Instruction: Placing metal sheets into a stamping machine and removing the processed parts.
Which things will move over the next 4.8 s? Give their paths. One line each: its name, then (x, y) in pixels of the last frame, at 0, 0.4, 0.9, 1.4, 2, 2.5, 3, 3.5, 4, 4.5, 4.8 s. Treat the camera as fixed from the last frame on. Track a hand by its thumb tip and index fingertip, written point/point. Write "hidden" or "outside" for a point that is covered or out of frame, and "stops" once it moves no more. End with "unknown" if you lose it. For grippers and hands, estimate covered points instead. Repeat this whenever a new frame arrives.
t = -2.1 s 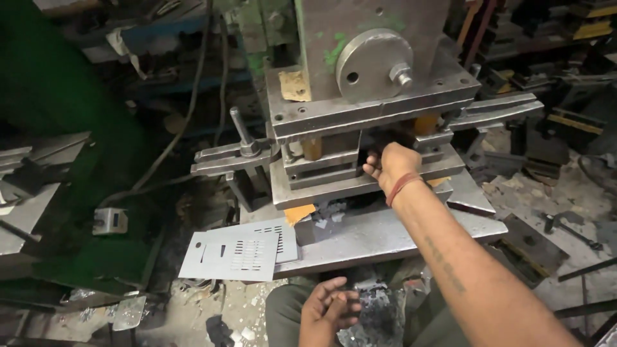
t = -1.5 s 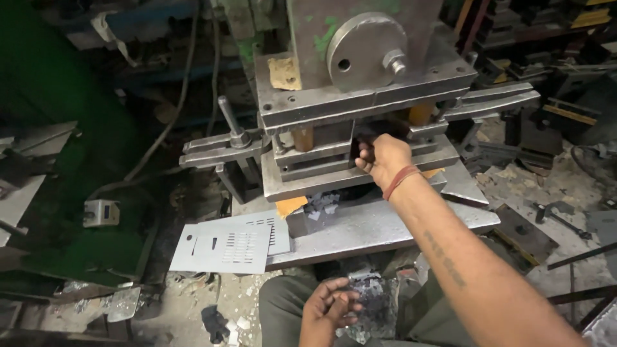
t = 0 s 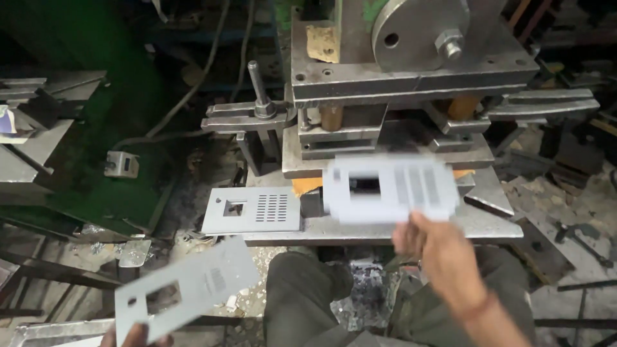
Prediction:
grey slotted metal sheet: (389, 188) (382, 224) (384, 223) (385, 221) (385, 221) (385, 221) (385, 221) hidden hidden hidden hidden
grey slotted metal sheet: (188, 289) (244, 288) (396, 193) (407, 132) (405, 121) (411, 122) (407, 126) (386, 219) (383, 219) stops
grey slotted metal sheet: (253, 210) (253, 210) (253, 210) (253, 210) (253, 210) (253, 210) (256, 208) (194, 232) (386, 192) (415, 123) (410, 122)
left hand: (139, 320)/(140, 306) (196, 337)/(192, 320) (357, 229)/(349, 210) (342, 193)/(343, 184) (308, 289)/(312, 274) (246, 242)/(247, 234) (225, 209)/(207, 219) (141, 257)/(142, 253) (331, 207)/(329, 196) (340, 212)/(340, 199) (319, 250)/(320, 235)
right hand: (416, 215)/(401, 207) (404, 249)/(397, 265) (426, 224)/(410, 231) (412, 147)/(401, 145) (414, 135)/(403, 132) (410, 136)/(401, 127) (408, 134)/(398, 126) (408, 242)/(399, 244) (409, 227)/(398, 222) (413, 136)/(407, 130) (407, 136)/(393, 134)

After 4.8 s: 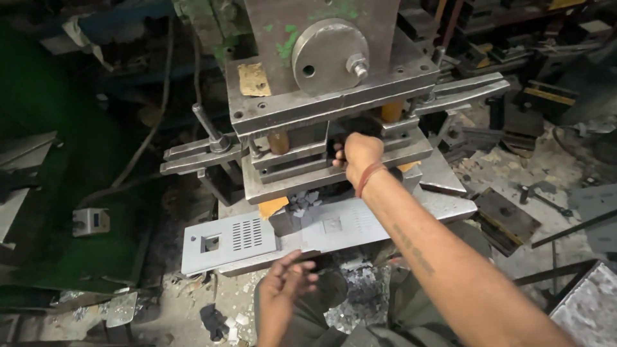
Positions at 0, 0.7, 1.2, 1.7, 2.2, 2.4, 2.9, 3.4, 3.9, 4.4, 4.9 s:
grey slotted metal sheet: (353, 129) (350, 134) (336, 159) (346, 221) (346, 221) (346, 221) (346, 221) (346, 221) (346, 221) hidden hidden
grey slotted metal sheet: (229, 241) (229, 241) (212, 243) (224, 258) (342, 167) (346, 158) (357, 126) (349, 128) (351, 128) (360, 227) (346, 225)
grey slotted metal sheet: hidden hidden hidden (212, 249) (212, 249) (212, 249) (212, 249) (212, 249) (227, 248) (229, 247) (209, 259)
left hand: (294, 267)/(294, 252) (184, 247)/(176, 250) (182, 248)/(167, 257) (180, 292)/(176, 284) (297, 180)/(301, 178) (298, 188)/(303, 184) (305, 263)/(310, 250) (189, 248)/(169, 240) (195, 241)/(177, 247) (186, 250)/(167, 259) (175, 258)/(156, 268)
right hand: (354, 141)/(341, 142) (355, 139)/(343, 138) (358, 160)/(351, 163) (364, 249)/(363, 264) (372, 184)/(362, 184) (369, 161)/(362, 161) (357, 139)/(346, 135) (353, 142)/(343, 136) (352, 135)/(344, 140) (381, 242)/(374, 247) (367, 269)/(363, 277)

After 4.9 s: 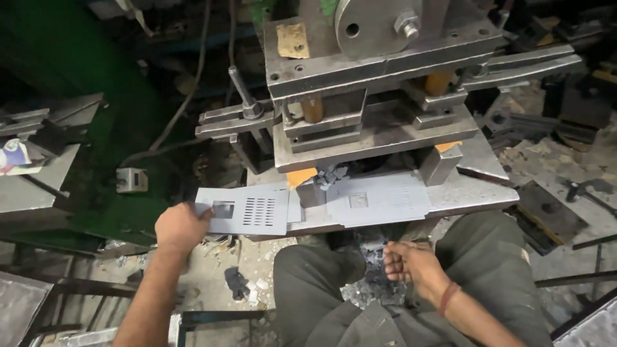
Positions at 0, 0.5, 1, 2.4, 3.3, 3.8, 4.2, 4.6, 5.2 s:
grey slotted metal sheet: (243, 211) (233, 207) (386, 142) (392, 97) (393, 195) (375, 196) stops
grey slotted metal sheet: hidden hidden (242, 210) (244, 208) (306, 213) (386, 128) (396, 96) (393, 97) (381, 111)
grey slotted metal sheet: hidden hidden hidden hidden (258, 203) (258, 203) (258, 203) (258, 203) (233, 202)
left hand: (209, 215)/(191, 222) (182, 237)/(170, 230) (333, 155)/(326, 153) (208, 216)/(205, 219) (255, 242)/(249, 233) (332, 144)/(338, 141) (333, 229)/(336, 214) (245, 212)/(240, 202) (199, 208)/(183, 207)
right hand: (392, 246)/(386, 253) (348, 273)/(339, 257) (409, 160)/(402, 159) (385, 112)/(375, 109) (397, 217)/(395, 233) (410, 134)/(403, 133) (396, 112)/(387, 108) (394, 111)/(381, 108) (392, 119)/(385, 124)

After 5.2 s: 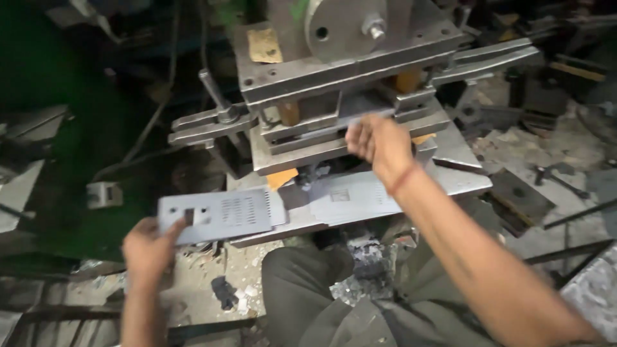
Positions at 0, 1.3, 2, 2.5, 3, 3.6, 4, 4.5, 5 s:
grey slotted metal sheet: (355, 114) (358, 202) (358, 202) (358, 202) (358, 202) (358, 202) hidden hidden hidden
grey slotted metal sheet: (214, 215) (260, 256) (359, 164) (377, 99) (373, 96) (366, 100) (364, 174) (360, 188) (355, 201)
grey slotted metal sheet: hidden (230, 219) (230, 219) (230, 219) (230, 219) (231, 219) (177, 261) (351, 178) (366, 145)
left hand: (178, 224)/(161, 225) (215, 293)/(205, 281) (318, 188)/(312, 181) (327, 203)/(325, 186) (330, 243)/(330, 227) (195, 228)/(183, 233) (128, 299)/(131, 293) (306, 206)/(304, 193) (323, 150)/(324, 149)
right hand: (366, 121)/(360, 126) (339, 285)/(328, 272) (390, 182)/(381, 184) (358, 120)/(368, 123) (363, 110)/(355, 110) (369, 110)/(357, 112) (390, 194)/(381, 201) (375, 211)/(366, 208) (385, 159)/(383, 162)

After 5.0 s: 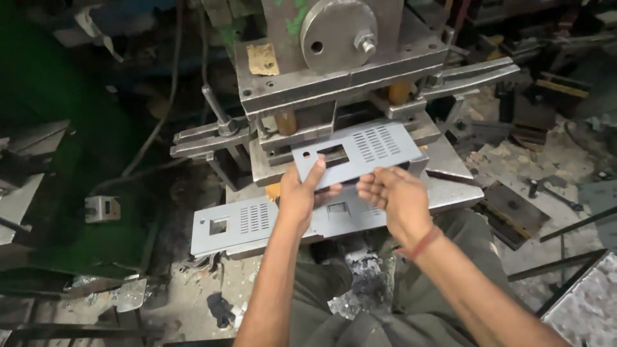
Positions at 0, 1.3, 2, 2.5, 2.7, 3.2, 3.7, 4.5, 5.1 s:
grey slotted metal sheet: (357, 154) (351, 113) (361, 207) (363, 205) (363, 205) (363, 205) (363, 205) (363, 205) hidden
grey slotted metal sheet: (234, 225) (234, 225) (237, 226) (207, 233) (318, 197) (362, 112) (362, 109) (343, 145) (345, 180)
grey slotted metal sheet: hidden hidden hidden hidden (228, 224) (228, 224) (228, 224) (194, 232) (327, 198)
left hand: (316, 158)/(318, 158) (204, 224)/(175, 223) (206, 233)/(188, 243) (161, 271)/(151, 264) (274, 224)/(266, 216) (311, 191)/(311, 176) (278, 245)/(277, 229) (145, 241)/(145, 241) (281, 219)/(277, 210)
right hand: (376, 168)/(374, 171) (361, 122)/(347, 123) (384, 221)/(382, 230) (337, 270)/(328, 260) (347, 229)/(338, 224) (363, 124)/(358, 123) (359, 125)/(346, 124) (369, 159)/(358, 158) (361, 222)/(357, 225)

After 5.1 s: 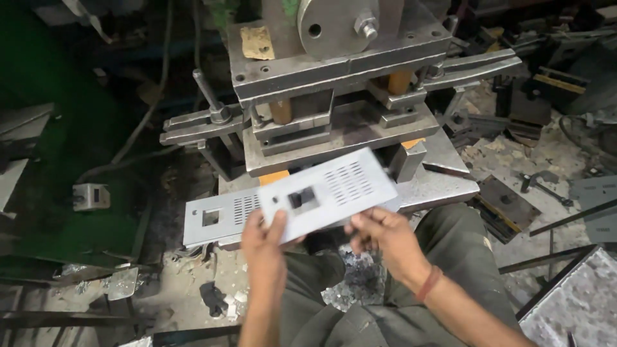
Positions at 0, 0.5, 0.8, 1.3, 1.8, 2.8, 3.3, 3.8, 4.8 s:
grey slotted metal sheet: (342, 173) (343, 202) (343, 202) (343, 202) (343, 202) hidden hidden hidden hidden
grey slotted metal sheet: (326, 193) (349, 149) (349, 128) (365, 97) (343, 105) (365, 202) (365, 202) (365, 202) hidden
grey slotted metal sheet: (224, 217) (224, 217) (224, 217) (224, 217) (224, 217) (316, 197) (364, 106) (365, 93) (362, 181)
grey slotted metal sheet: hidden hidden hidden hidden hidden (226, 217) (226, 217) (226, 217) (178, 230)
left hand: (277, 213)/(273, 204) (305, 158)/(301, 159) (300, 153)/(304, 152) (295, 236)/(300, 223) (193, 220)/(166, 224) (270, 209)/(266, 207) (292, 164)/(301, 158) (262, 235)/(266, 227) (131, 244)/(130, 243)
right hand: (358, 216)/(354, 220) (375, 169)/(376, 177) (368, 128)/(361, 130) (357, 117)/(347, 113) (354, 118)/(342, 111) (358, 217)/(356, 220) (367, 119)/(358, 116) (363, 114)/(352, 112) (385, 202)/(378, 204)

